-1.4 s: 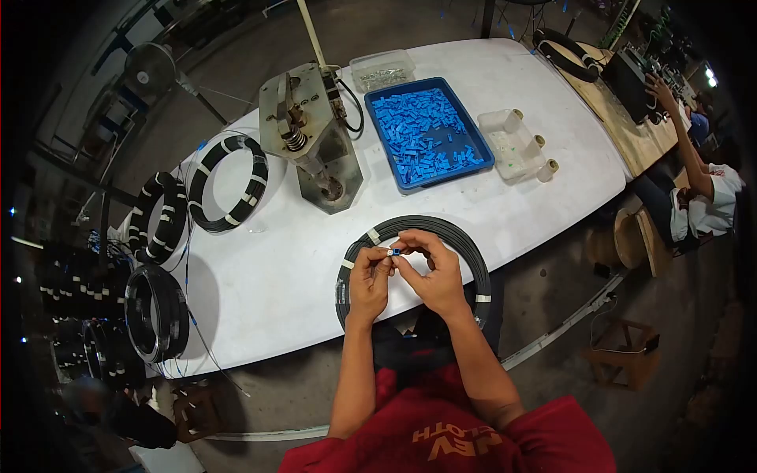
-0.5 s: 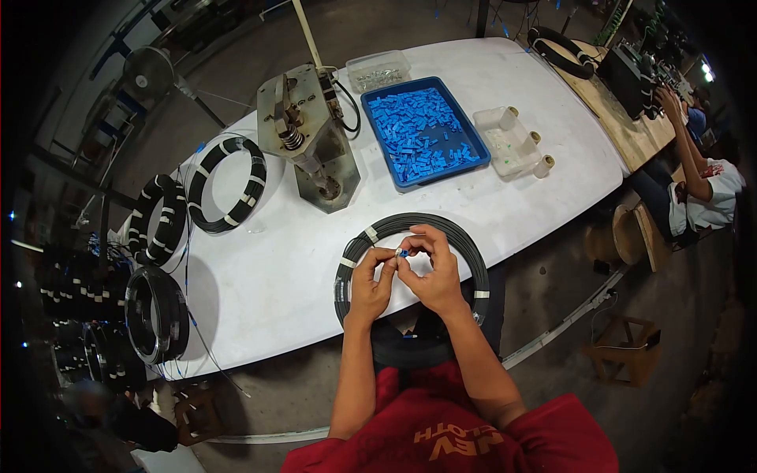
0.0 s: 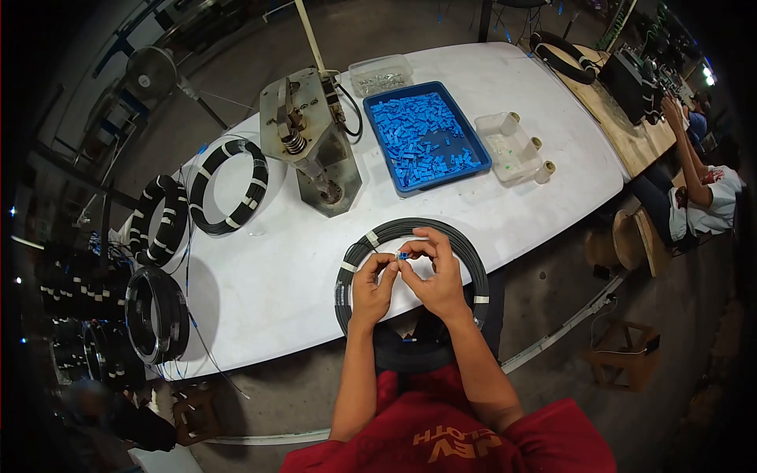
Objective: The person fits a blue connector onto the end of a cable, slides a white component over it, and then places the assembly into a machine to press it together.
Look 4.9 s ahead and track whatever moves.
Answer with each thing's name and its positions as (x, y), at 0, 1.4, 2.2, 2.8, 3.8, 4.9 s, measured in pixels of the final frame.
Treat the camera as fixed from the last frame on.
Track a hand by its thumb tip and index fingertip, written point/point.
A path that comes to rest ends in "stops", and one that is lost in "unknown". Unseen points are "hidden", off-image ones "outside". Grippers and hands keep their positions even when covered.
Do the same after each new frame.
right hand: (401, 265)/(418, 228) (403, 258)/(418, 224) (403, 260)/(407, 241) (393, 264)/(399, 242) (391, 262)/(391, 253) (400, 259)/(399, 253)

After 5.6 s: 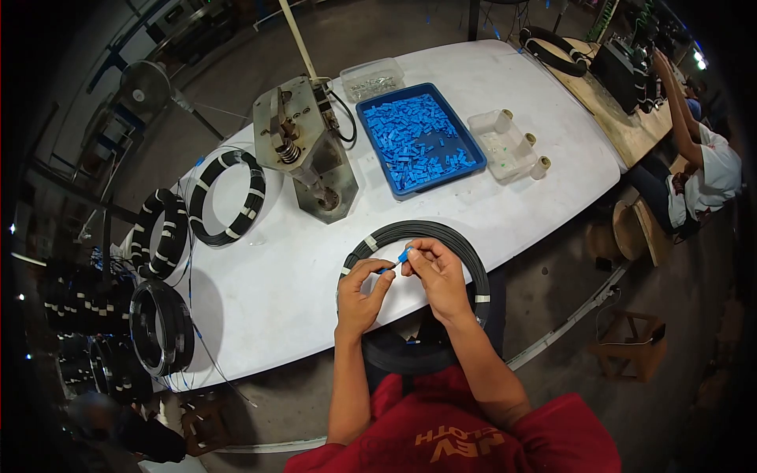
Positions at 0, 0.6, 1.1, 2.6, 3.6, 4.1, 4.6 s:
blue connector housing: (405, 254) (398, 263) (397, 266) (418, 248) (418, 255) (423, 261) (421, 262)
left hand: (391, 271)/(391, 265) (384, 274)/(395, 276) (381, 274)/(389, 286) (390, 262)/(389, 253) (391, 268)/(390, 264) (397, 268)/(395, 262) (397, 269)/(397, 262)
right hand: (410, 252)/(405, 245) (398, 270)/(397, 254) (394, 273)/(394, 261) (418, 251)/(412, 240) (429, 251)/(421, 246) (423, 267)/(418, 256) (420, 267)/(417, 256)

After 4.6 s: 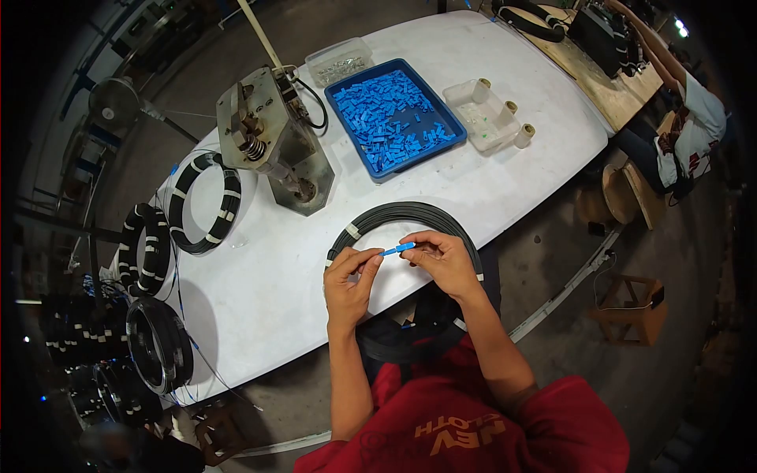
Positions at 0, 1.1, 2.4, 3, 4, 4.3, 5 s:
black cable coil with white tape: (405, 279) (406, 278) (405, 274) (401, 262) (474, 216) (479, 197) (481, 176)
blue connector housing: (406, 247) (402, 249) (388, 241) (386, 190) (488, 167) (491, 155) (476, 141)
left hand: (380, 258)/(380, 250) (382, 261)/(378, 249) (393, 251)/(392, 244) (375, 204)/(377, 198) (470, 169)/(471, 167) (476, 156)/(476, 149) (476, 145)/(476, 136)
right hand: (405, 253)/(400, 242) (404, 257)/(398, 246) (392, 250)/(391, 236) (385, 197)/(388, 186) (485, 170)/(489, 163) (486, 159)/(491, 152) (480, 159)/(488, 141)

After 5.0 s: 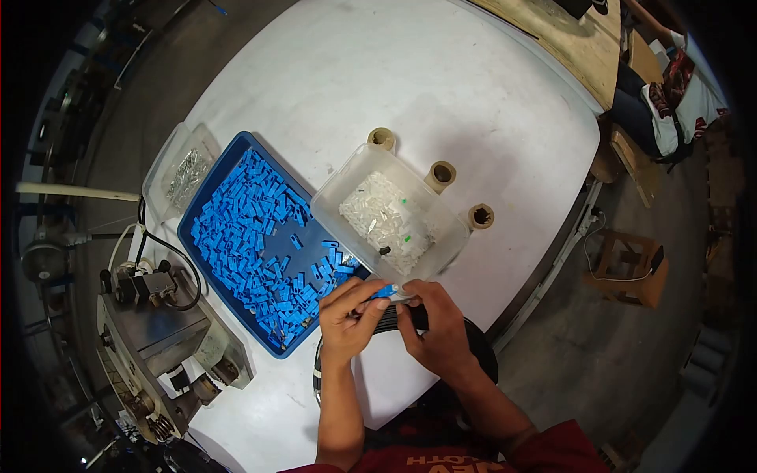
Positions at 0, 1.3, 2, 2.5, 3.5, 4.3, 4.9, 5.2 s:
blue connector housing: (386, 292) (375, 286) (377, 283) (381, 283) (381, 276) (379, 274) (361, 271) (363, 272)
small translucent white cap: hidden hidden hidden (398, 267) (391, 272) (386, 270) (362, 261) (364, 262)
left hand: (388, 299)/(384, 283) (374, 293)/(373, 277) (373, 292)/(374, 278) (379, 291)/(377, 278) (379, 285)/(376, 271) (373, 282)/(371, 269) (356, 280)/(370, 291) (358, 280)/(371, 290)
right hand: (400, 312)/(408, 281) (410, 258)/(393, 250) (396, 254)/(399, 257) (408, 271)/(404, 264) (397, 275)/(396, 265) (393, 271)/(390, 260) (369, 282)/(367, 251) (370, 282)/(370, 254)

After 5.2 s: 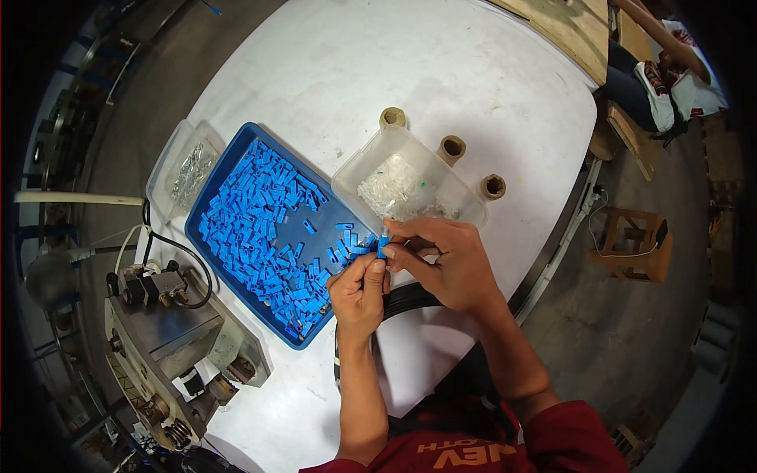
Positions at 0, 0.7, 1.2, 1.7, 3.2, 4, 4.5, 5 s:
black cable coil with white tape: (420, 361) (421, 360) (422, 370) (423, 383) (340, 428) (344, 434) (339, 427) (339, 431)
blue connector housing: (383, 246) (384, 247) (391, 257) (458, 305) (321, 372) (347, 379) hidden hidden
small translucent white cap: (384, 234) (384, 237) (396, 258) hidden hidden hidden hidden hidden
left hand: (379, 255)/(391, 267) (382, 256)/(390, 266) (393, 265)/(392, 255) (365, 375)/(328, 360) (293, 430)/(276, 426) (301, 436)/(280, 435) (285, 419)/(264, 412) (297, 436)/(272, 435)
right hand: (392, 254)/(390, 226) (392, 252)/(387, 231) (398, 267)/(401, 250) (467, 308)/(465, 300) (324, 377)/(322, 370) (311, 406)/(287, 398) (338, 388)/(322, 373) (320, 398)/(300, 379)

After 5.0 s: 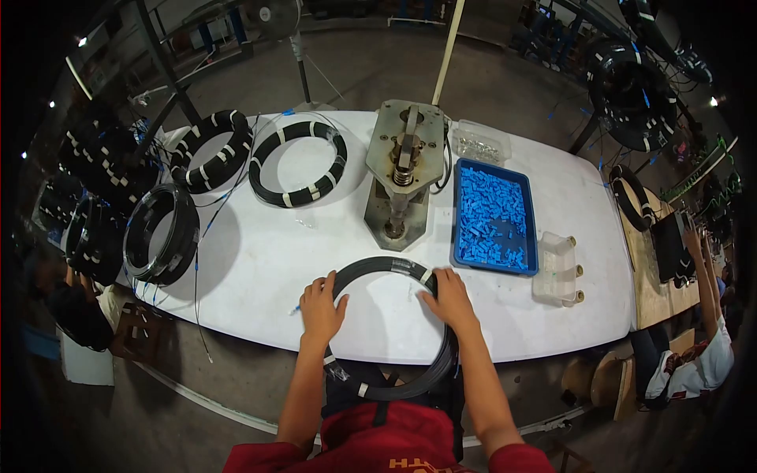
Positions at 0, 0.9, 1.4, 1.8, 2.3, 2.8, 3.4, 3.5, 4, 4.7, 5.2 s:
left hand: (346, 298)/(334, 274) (363, 271)/(354, 251) (357, 276)/(355, 257) (378, 277)/(383, 259) (359, 254)/(358, 237) (375, 251)/(377, 246) (382, 239)/(383, 235) (383, 237)/(384, 233) (383, 230)/(382, 227) stops
right hand: (422, 294)/(433, 272) (436, 297)/(447, 281) (410, 279)/(418, 262) (429, 301)/(442, 285) (405, 260)/(410, 263) (417, 257)/(419, 255) (413, 244)/(414, 244) (411, 242)/(412, 241) (411, 231)/(414, 232) stops

